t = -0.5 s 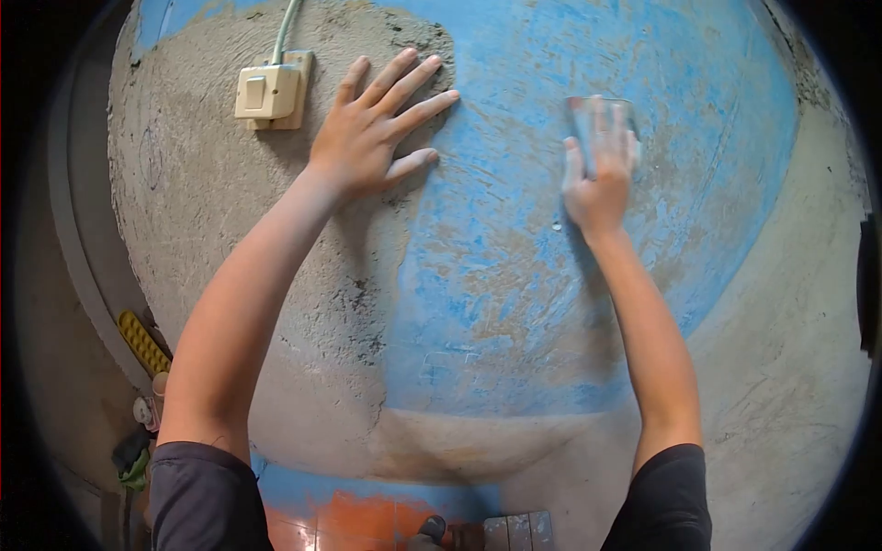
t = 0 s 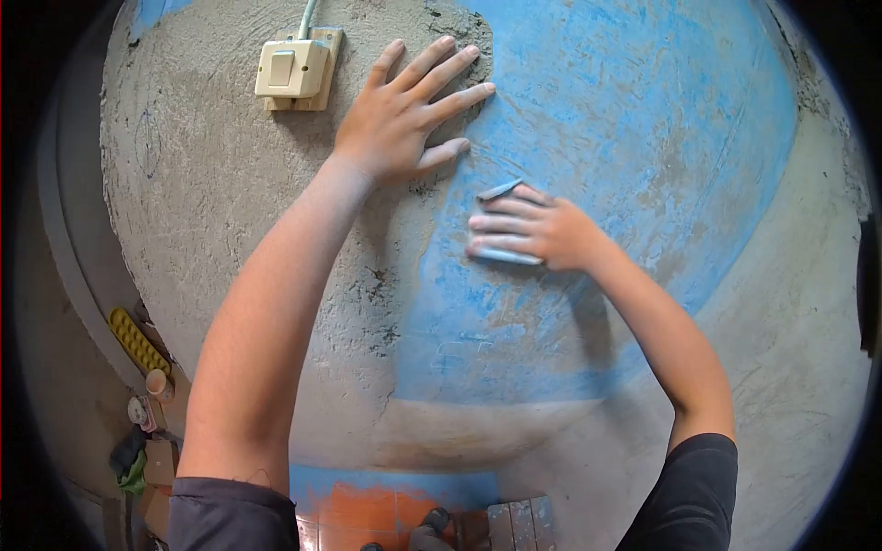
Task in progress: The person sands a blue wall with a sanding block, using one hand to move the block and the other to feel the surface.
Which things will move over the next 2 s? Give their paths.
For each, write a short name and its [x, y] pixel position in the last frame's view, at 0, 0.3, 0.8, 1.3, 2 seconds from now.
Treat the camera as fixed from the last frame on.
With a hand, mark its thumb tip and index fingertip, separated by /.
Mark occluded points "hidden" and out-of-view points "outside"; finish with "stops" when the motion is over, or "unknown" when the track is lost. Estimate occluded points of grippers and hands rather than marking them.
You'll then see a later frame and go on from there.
blue-gray sanding block: [507, 223] [502, 209] [577, 94] [492, 187] [501, 202]
left hand: [468, 142]/[492, 90] [465, 139]/[493, 89] [465, 139]/[492, 88] [458, 133]/[488, 85] [453, 132]/[490, 88]
right hand: [532, 204]/[500, 185] [531, 192]/[494, 183] [554, 143]/[523, 119] [526, 192]/[490, 175] [537, 212]/[510, 185]

